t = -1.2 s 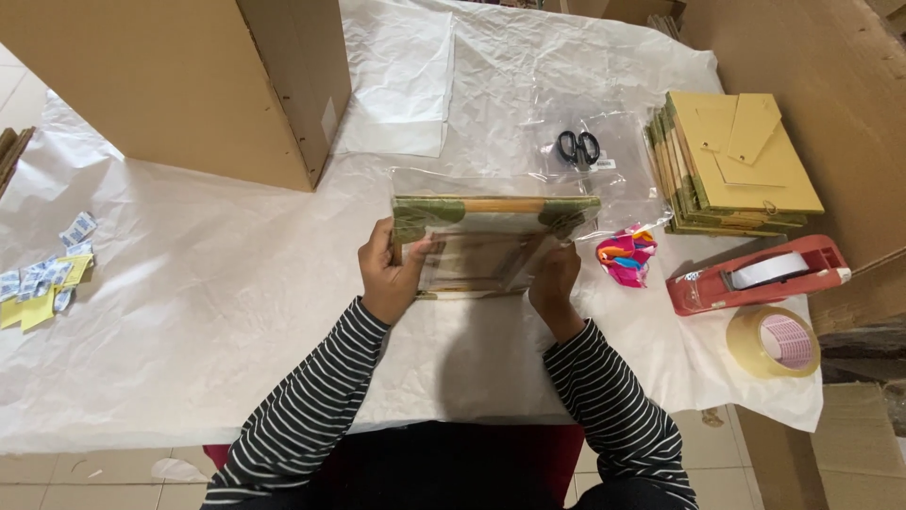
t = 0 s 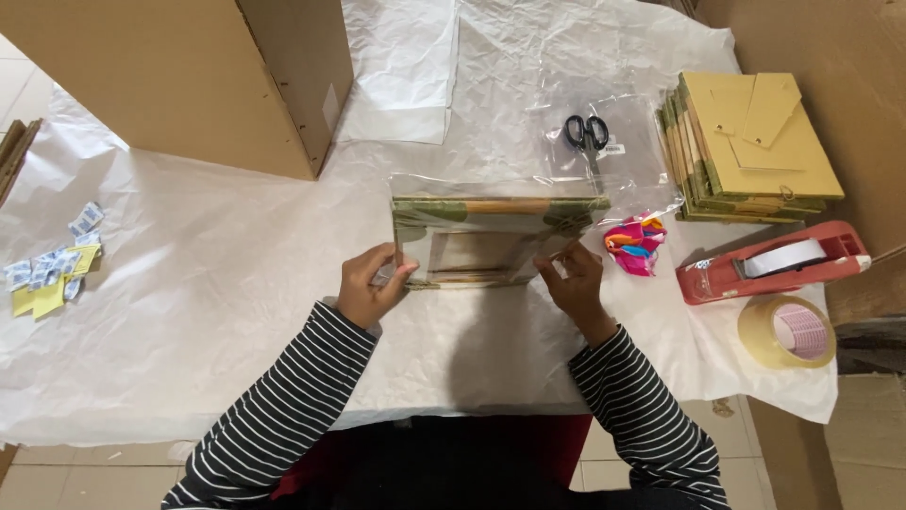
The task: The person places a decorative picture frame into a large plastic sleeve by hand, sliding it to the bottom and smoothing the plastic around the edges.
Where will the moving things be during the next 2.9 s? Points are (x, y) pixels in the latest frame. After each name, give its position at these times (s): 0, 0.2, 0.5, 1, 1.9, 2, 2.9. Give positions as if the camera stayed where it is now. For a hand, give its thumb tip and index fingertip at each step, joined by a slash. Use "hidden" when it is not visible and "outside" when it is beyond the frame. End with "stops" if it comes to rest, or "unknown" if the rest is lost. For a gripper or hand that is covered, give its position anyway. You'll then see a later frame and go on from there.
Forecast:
decorative picture frame with green corners: (488, 242) (488, 241) (483, 223) (469, 198) (462, 280) (462, 287) (456, 290)
clear plastic sleeve: (490, 231) (489, 229) (484, 210) (467, 185) (461, 271) (460, 279) (456, 281)
left hand: (421, 261)/(411, 252) (417, 266)/(410, 259) (416, 273)/(411, 253) (415, 264)/(407, 234) (428, 369)/(424, 295) (425, 389)/(415, 303) (405, 380)/(400, 339)
right hand: (534, 257)/(549, 260) (532, 259)/(547, 258) (513, 270)/(527, 243) (523, 254)/(548, 217) (544, 315)/(520, 306) (534, 348)/(522, 313) (513, 384)/(518, 348)

